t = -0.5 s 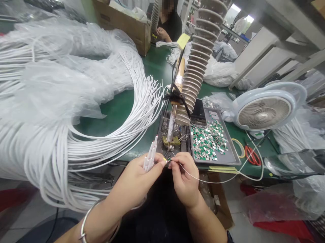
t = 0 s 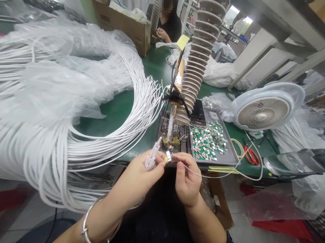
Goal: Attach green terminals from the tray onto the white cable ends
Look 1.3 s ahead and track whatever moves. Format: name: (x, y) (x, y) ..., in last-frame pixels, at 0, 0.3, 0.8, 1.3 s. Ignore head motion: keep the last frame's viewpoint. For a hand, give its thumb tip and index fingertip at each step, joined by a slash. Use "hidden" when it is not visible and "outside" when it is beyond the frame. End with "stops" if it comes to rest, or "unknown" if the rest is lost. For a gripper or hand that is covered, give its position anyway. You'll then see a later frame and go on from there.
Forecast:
small green terminal: (168, 157) (167, 154) (167, 148) (167, 147)
bunch of white cables with connectors: (152, 157) (153, 153) (153, 148) (151, 149)
left hand: (167, 163)/(163, 166) (166, 158)/(162, 161) (166, 154)/(164, 154) (164, 154)/(161, 155)

